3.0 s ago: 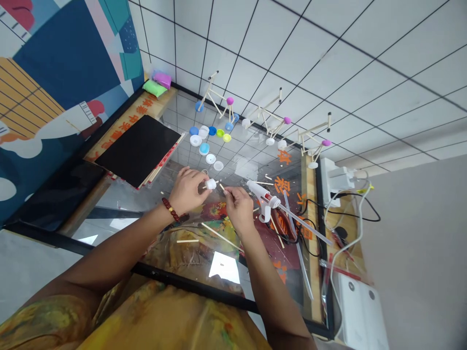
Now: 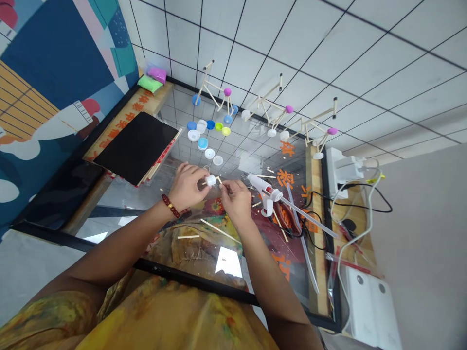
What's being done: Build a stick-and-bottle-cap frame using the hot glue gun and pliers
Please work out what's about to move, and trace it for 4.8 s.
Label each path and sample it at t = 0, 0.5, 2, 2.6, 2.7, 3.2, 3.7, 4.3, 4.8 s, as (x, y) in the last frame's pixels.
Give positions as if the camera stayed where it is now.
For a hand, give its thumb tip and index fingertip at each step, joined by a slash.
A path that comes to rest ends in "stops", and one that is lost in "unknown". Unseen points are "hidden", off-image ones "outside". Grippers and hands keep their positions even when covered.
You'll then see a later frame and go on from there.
long wooden stick: (220, 231) (220, 231) (220, 231) (220, 231) (222, 229) (234, 216) (223, 199) (193, 196) (201, 201)
left hand: (209, 185)/(209, 180) (210, 187)/(210, 178) (201, 174)/(204, 174) (198, 169)/(201, 165) (196, 168)/(199, 164) (199, 172)/(202, 167) (224, 209)/(228, 210) (179, 153)/(181, 171) (198, 171)/(200, 185)
right hand: (223, 186)/(219, 186) (220, 185)/(221, 183) (196, 243)/(194, 239) (212, 247)/(211, 246) (222, 243)/(221, 238) (245, 232)/(240, 232) (235, 231)/(231, 224) (218, 237)/(214, 230) (190, 234)/(203, 214)

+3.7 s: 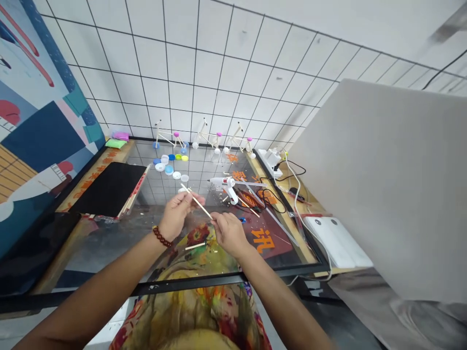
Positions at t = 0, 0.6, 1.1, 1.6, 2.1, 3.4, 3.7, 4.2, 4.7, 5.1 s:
long wooden stick: (198, 203) (172, 211) (180, 209) (189, 195) (183, 188) (164, 194) (171, 197) (164, 193) (170, 196) (174, 198)
left hand: (194, 194)/(198, 199) (152, 173)/(156, 183) (168, 177)/(172, 186) (195, 196)/(199, 198) (198, 199)/(200, 197) (159, 180)/(170, 178) (166, 181)/(177, 181) (158, 177)/(169, 177) (167, 181)/(178, 181) (173, 184)/(182, 185)
right hand: (214, 221)/(210, 218) (203, 233)/(199, 230) (177, 233)/(183, 214) (195, 211)/(192, 208) (196, 208)/(195, 204) (183, 221)/(182, 218) (208, 217)/(205, 210) (230, 207)/(226, 202) (202, 211)/(205, 211) (260, 215)/(259, 218)

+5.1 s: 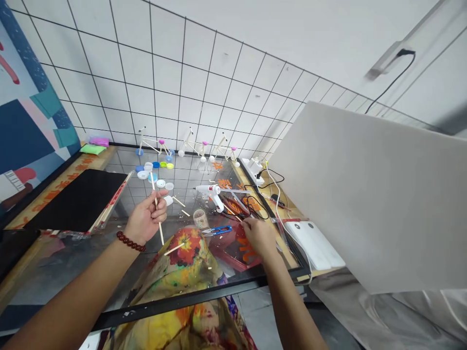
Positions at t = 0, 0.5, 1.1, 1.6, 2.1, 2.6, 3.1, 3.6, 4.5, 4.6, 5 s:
long wooden stick: (157, 207) (159, 210) (137, 202) (132, 191) (137, 198) (133, 204) (125, 203) (124, 205) (127, 216) stops
long wooden stick: (233, 214) (244, 235) (166, 213) (163, 256) (170, 263) stops
short wooden stick: (174, 249) (174, 249) (174, 249) (174, 249) (174, 249) (175, 249) (181, 254) (191, 239) stops
left hand: (156, 192)/(167, 193) (163, 195)/(172, 194) (139, 204)/(143, 208) (134, 194)/(136, 193) (139, 199)/(143, 196) (141, 188)/(141, 184) (137, 189)/(137, 184) (134, 189)/(137, 184) (146, 191)/(150, 186) (147, 192)/(151, 186) (144, 189)/(150, 186)
right hand: (246, 221)/(245, 226) (261, 255)/(266, 266) (177, 237)/(180, 244) (190, 266)/(191, 268) (193, 254)/(194, 256) (185, 248)/(185, 252) (192, 260)/(187, 259) (199, 245)/(196, 243) (223, 240)/(220, 231) (223, 242)/(220, 235) (225, 241)/(226, 241)

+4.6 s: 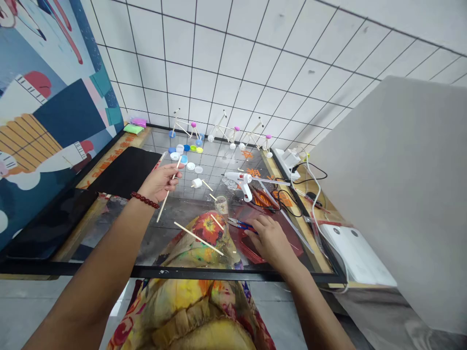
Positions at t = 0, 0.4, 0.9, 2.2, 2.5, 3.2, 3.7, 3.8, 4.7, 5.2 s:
long wooden stick: (169, 190) (168, 188) (172, 195) (178, 236) (178, 236) (178, 236) hidden hidden hidden hidden
long wooden stick: (199, 239) (199, 239) (197, 235) (207, 226) (207, 216) (205, 213) (203, 216) (204, 218) (214, 230) (215, 236)
short wooden stick: (217, 223) (217, 223) (217, 223) (217, 223) (219, 216) (223, 199) (218, 203) (220, 205) (231, 220) (233, 225)
blue thread snips: (240, 225) (244, 227) (250, 226) stops
left hand: (180, 171)/(184, 166) (178, 168)/(184, 166) (184, 169)/(189, 169) (195, 188)/(194, 189) (212, 192)/(208, 198) (224, 195)/(223, 197) (226, 199)/(224, 203) (228, 201)/(226, 205) (240, 219)/(233, 232) (242, 224)/(236, 237)
right hand: (249, 229)/(246, 222) (251, 230)/(252, 229) (213, 246)/(215, 250) (207, 241)/(208, 250) (207, 230)/(207, 238) (226, 207)/(225, 212) (223, 201)/(223, 203) (226, 199)/(226, 197) (236, 217)/(236, 217) (239, 222)/(237, 224)

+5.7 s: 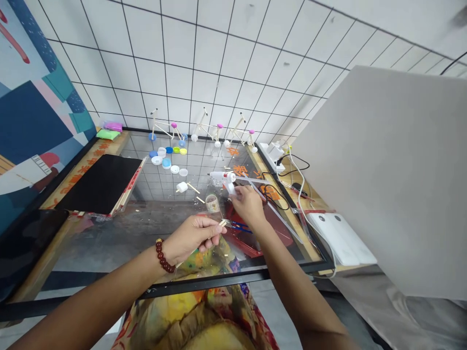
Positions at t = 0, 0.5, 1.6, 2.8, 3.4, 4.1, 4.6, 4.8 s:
long wooden stick: (201, 243) (201, 245) (197, 231) (214, 202) (218, 203) (199, 190) (202, 192) (204, 193)
short wooden stick: (220, 227) (222, 225) (209, 212) (212, 223) (214, 224) (200, 211) (204, 214) (205, 215)
white hot glue gun: (227, 181) (222, 180) (227, 198) stops
red-handled pliers: (251, 196) (251, 196) (251, 196) (251, 196) (251, 196) (243, 187) (249, 176) (251, 171)
left hand: (227, 228)/(226, 235) (229, 227)/(226, 235) (218, 212)/(216, 222) (221, 219)/(221, 225) (224, 221)/(222, 230) (210, 207)/(211, 209) (213, 211)/(213, 212) (214, 212)/(214, 214)
right hand: (230, 196)/(232, 192) (220, 194)/(223, 194) (214, 208)/(213, 209) (217, 213)/(214, 213) (222, 212)/(221, 215) (248, 202)/(250, 196) unknown

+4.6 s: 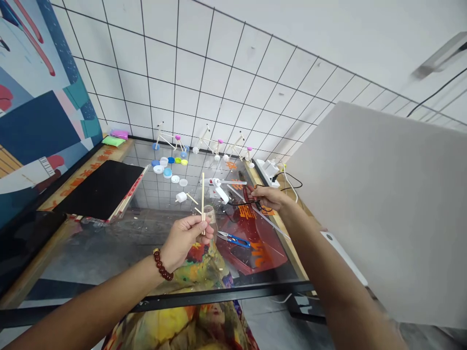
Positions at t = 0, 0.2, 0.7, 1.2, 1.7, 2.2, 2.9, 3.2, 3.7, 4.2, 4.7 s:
long wooden stick: (203, 202) (205, 204) (157, 168) (169, 174) (177, 181) (191, 191) (208, 202) (208, 204) (208, 206) (206, 209) (205, 213)
short wooden stick: (204, 225) (205, 225) (173, 191) (181, 197) (185, 202) (195, 212) (202, 225) (202, 226) (202, 229) stops
red-handled pliers: (247, 190) (250, 186) (259, 183) (272, 185) (290, 187) (289, 194) (226, 224) (224, 226) (223, 228) (220, 230) (220, 231)
left hand: (213, 222)/(212, 223) (214, 223)/(213, 225) (181, 190)/(180, 188) (188, 196)/(186, 193) (193, 199)/(191, 198) (199, 210)/(201, 209) (208, 223)/(211, 219) (209, 225)/(211, 222) (213, 227)/(212, 227) (211, 227)/(209, 227) (213, 229)/(210, 230)

